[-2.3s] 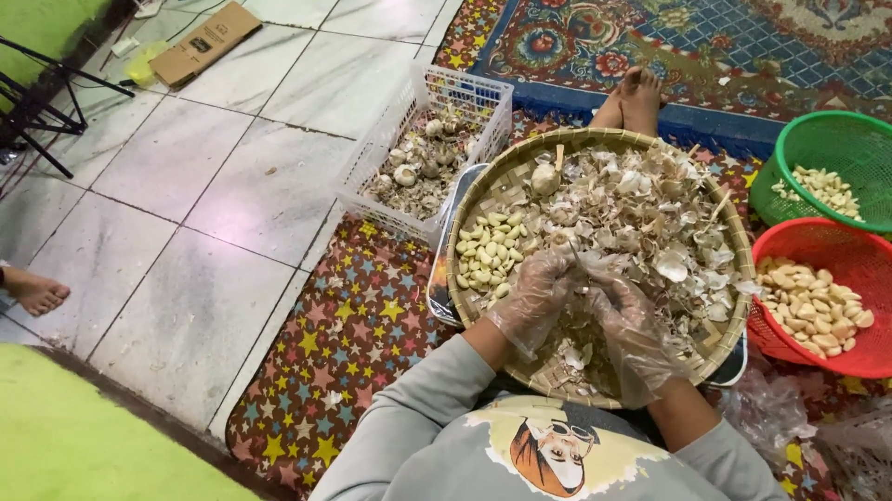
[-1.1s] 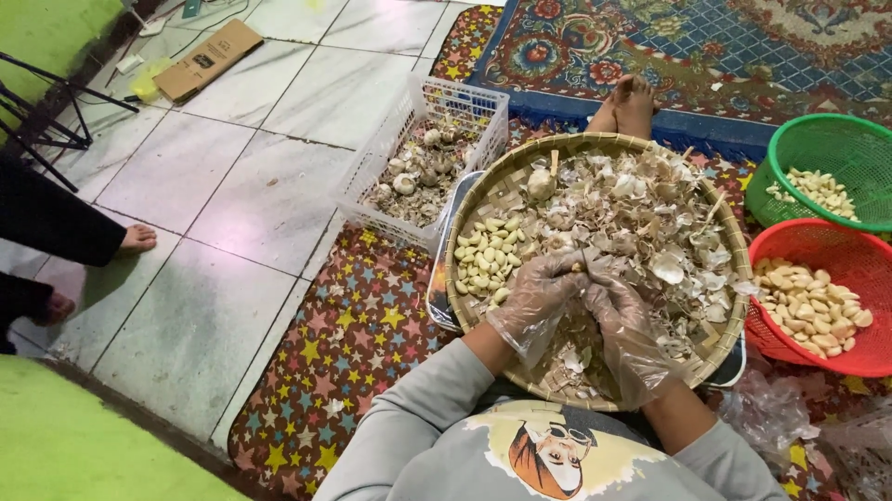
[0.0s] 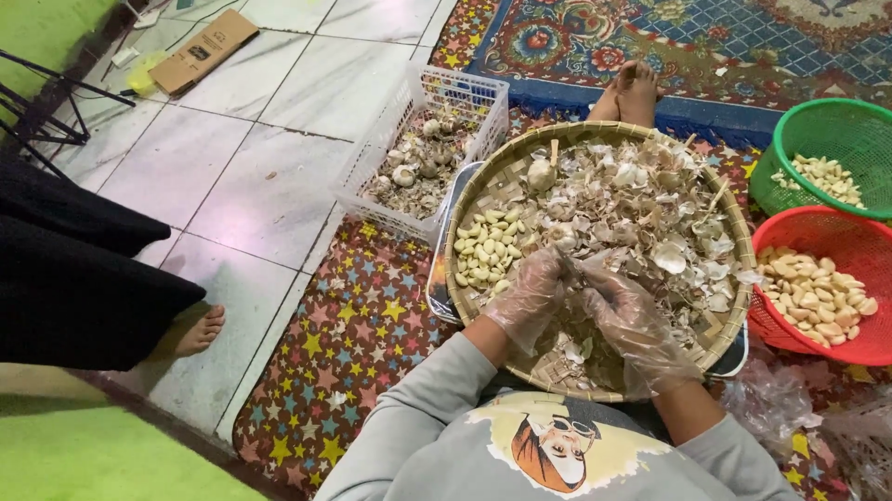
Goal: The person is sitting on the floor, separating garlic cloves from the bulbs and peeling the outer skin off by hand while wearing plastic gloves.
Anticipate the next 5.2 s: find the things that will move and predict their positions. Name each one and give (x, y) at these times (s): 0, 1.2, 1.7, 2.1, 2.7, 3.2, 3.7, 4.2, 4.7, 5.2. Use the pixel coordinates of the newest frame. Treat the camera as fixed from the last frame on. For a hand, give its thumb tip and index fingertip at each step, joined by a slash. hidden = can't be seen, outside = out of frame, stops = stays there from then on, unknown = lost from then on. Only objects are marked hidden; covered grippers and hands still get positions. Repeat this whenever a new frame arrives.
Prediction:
small kitchen knife with dark handle: (576, 277) (586, 273) (603, 275) (589, 274) (586, 276) (585, 275) (585, 277) (591, 281) (580, 276) (597, 277)
left hand: (577, 279)/(573, 279) (598, 281)/(594, 254) (575, 275)/(578, 241) (589, 277)/(585, 263) (571, 282)/(583, 272) (567, 278)/(580, 270) (568, 277)/(580, 271) (582, 284)/(584, 273) (583, 282)/(587, 280) (581, 280)/(587, 255)
right hand: (579, 292)/(574, 267) (591, 274)/(590, 274) (602, 269)/(595, 276) (590, 291)/(589, 268) (587, 291)/(586, 274) (588, 291)/(586, 278) (585, 291)/(584, 276) (599, 283)/(583, 270) (578, 300)/(576, 280) (602, 278)/(596, 274)

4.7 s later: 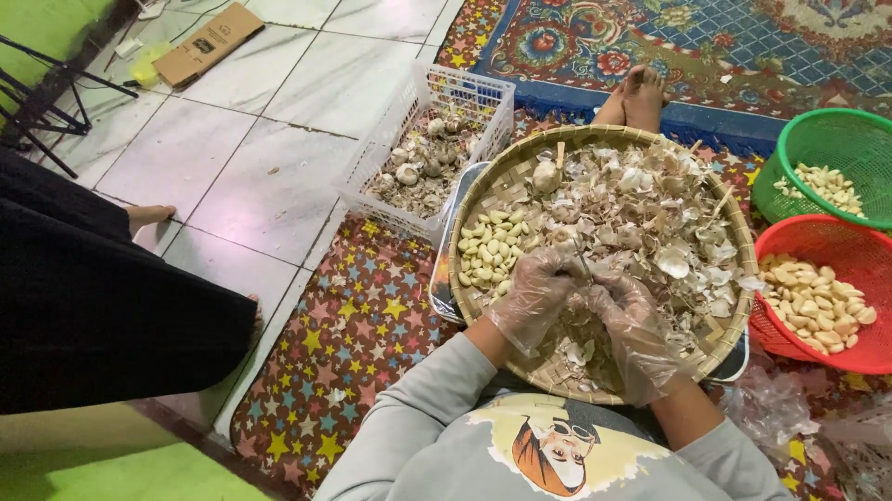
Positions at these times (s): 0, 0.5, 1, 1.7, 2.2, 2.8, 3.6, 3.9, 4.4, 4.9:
small kitchen knife with dark handle: (588, 276) (605, 277) (617, 272) (614, 279) (601, 280) (600, 280) (606, 274) (602, 279) (605, 278) (586, 279)
garlic clove: (577, 270) (592, 270) (596, 271) (596, 276) (587, 274) (589, 272) (592, 264) (587, 271) (584, 263) (578, 267)
left hand: (591, 281)/(595, 279) (590, 279)/(597, 254) (601, 277)/(603, 259) (616, 292)/(614, 270) (594, 278)/(598, 261) (590, 288)/(594, 269) (591, 277)/(594, 258) (608, 281)/(611, 278) (574, 258)/(580, 256) (589, 267)/(584, 267)
right hand: (586, 299)/(585, 279) (610, 278)/(604, 274) (614, 278)/(612, 266) (616, 276)/(610, 273) (594, 291)/(594, 265) (599, 287)/(596, 272) (606, 281)/(607, 280) (603, 281)/(602, 281) (609, 289)/(604, 288) (581, 297)/(582, 264)

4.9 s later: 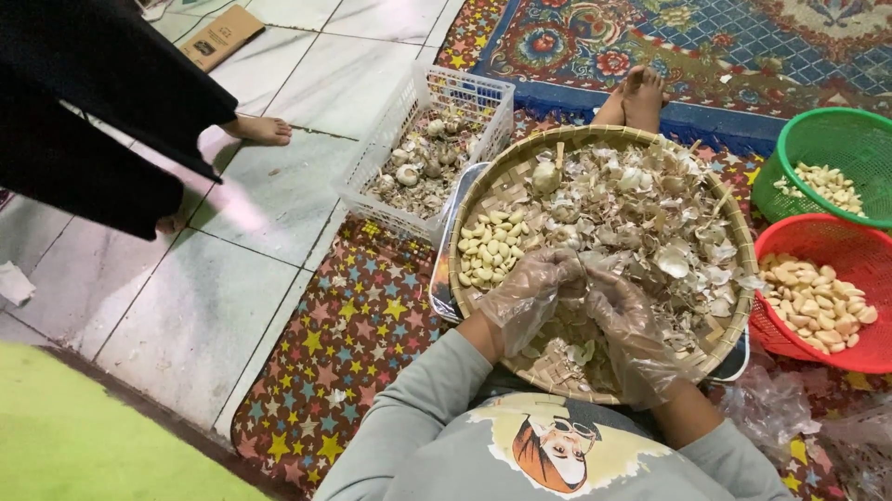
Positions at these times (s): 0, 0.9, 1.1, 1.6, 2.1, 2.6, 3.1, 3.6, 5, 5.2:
left hand: (588, 266)/(584, 266) (584, 264)/(583, 264) (590, 266)/(586, 266) (589, 267)/(587, 268) (590, 271)/(595, 266) (594, 271)/(596, 247) (589, 261)/(590, 255) (581, 270)/(585, 258) (595, 265)/(602, 256) (591, 271)/(592, 260)
right hand: (581, 297)/(581, 263) (584, 292)/(583, 267) (581, 292)/(579, 266) (582, 295)/(581, 274) (599, 289)/(590, 273) (605, 280)/(595, 270) (605, 282)/(600, 275) (593, 288)/(587, 263) (601, 288)/(592, 272) (600, 285)/(593, 268)

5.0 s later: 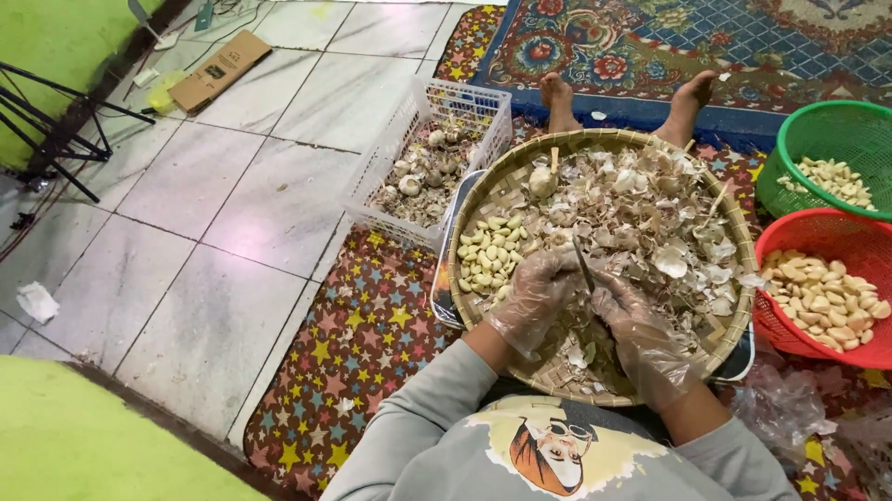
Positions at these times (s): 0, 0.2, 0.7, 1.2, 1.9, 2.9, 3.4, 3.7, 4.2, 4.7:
left hand: (588, 272)/(594, 263) (585, 278)/(585, 267) (587, 274)/(583, 250) (587, 281)/(584, 263) (579, 277)/(581, 263) (591, 283)/(583, 263) (601, 286)/(596, 274) (604, 285)/(600, 268) (593, 284)/(594, 269) (587, 272)/(589, 258)
right hand: (594, 296)/(586, 279) (594, 292)/(588, 274) (596, 294)/(585, 277) (599, 297)/(595, 279) (606, 297)/(602, 277) (608, 290)/(596, 274) (609, 291)/(595, 278) (609, 287)/(599, 274) (613, 287)/(598, 278) (622, 283)/(611, 292)

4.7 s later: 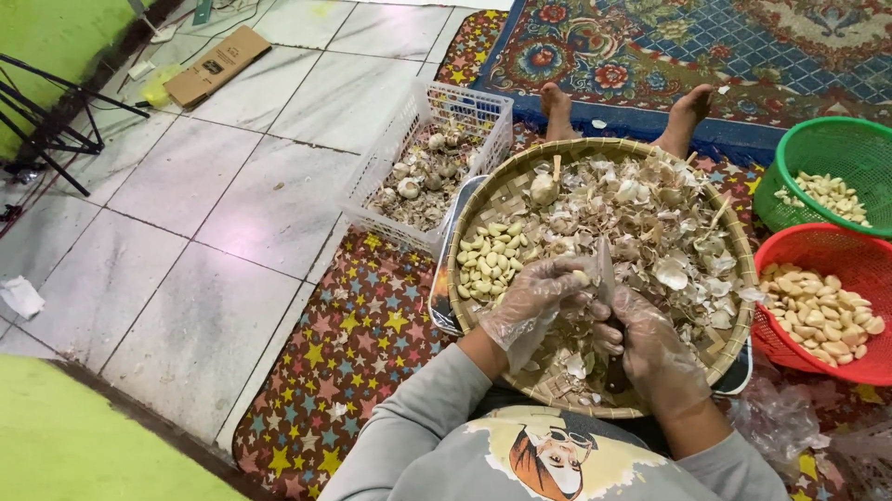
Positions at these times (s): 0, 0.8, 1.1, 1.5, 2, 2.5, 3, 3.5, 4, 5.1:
small kitchen knife with dark handle: (606, 288) (593, 286) (592, 285) (589, 284) (589, 284) (597, 286) (610, 290) (602, 289) stops
left hand: (589, 279)/(592, 265) (582, 272)/(581, 263) (581, 273)/(581, 263) (579, 276)/(583, 267) (580, 274)/(586, 261) (597, 291)/(596, 267) (596, 290)/(593, 268) (592, 285)/(593, 275) (579, 273)/(590, 278) (569, 276)/(580, 255)
right hand: (622, 291)/(611, 299) (597, 307)/(595, 279) (596, 304)/(594, 279) (594, 294)/(593, 277) (600, 309)/(593, 289) (605, 297)/(599, 282) (618, 302)/(609, 290) (608, 305)/(604, 282) (594, 310)/(585, 279) (606, 301)/(603, 286)

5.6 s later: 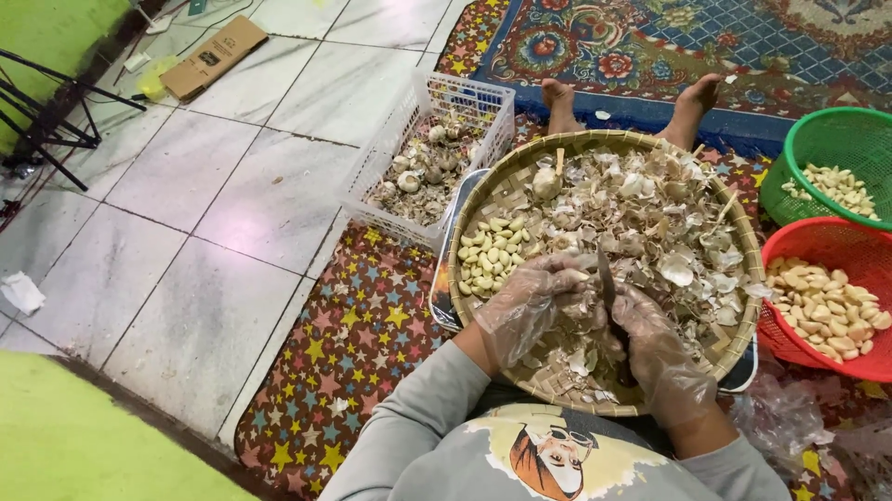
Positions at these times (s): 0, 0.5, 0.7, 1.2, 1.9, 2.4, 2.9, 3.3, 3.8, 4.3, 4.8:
small kitchen knife with dark handle: (609, 296) (598, 291) (592, 286) (593, 294) (611, 309) (625, 296) (625, 293) (622, 291) (618, 293) (622, 293) (594, 283)
left hand: (583, 275)/(583, 262) (590, 289)/(587, 271) (589, 285)/(586, 271) (585, 285)/(582, 270) (578, 288)/(583, 262) (498, 250)/(496, 242) (542, 253)/(546, 246) (557, 281)/(553, 275) (572, 292)/(572, 285) (577, 258)/(572, 266) (575, 278)/(580, 261)
right hand: (616, 298)/(600, 286) (612, 301)/(598, 282) (597, 303)/(590, 280) (598, 305)/(593, 290) (620, 286)/(601, 307) (629, 287)/(628, 292) (629, 278)/(634, 294) (624, 280)/(632, 296) (618, 284)/(615, 285) (625, 277)/(606, 271) (589, 305)/(586, 280)

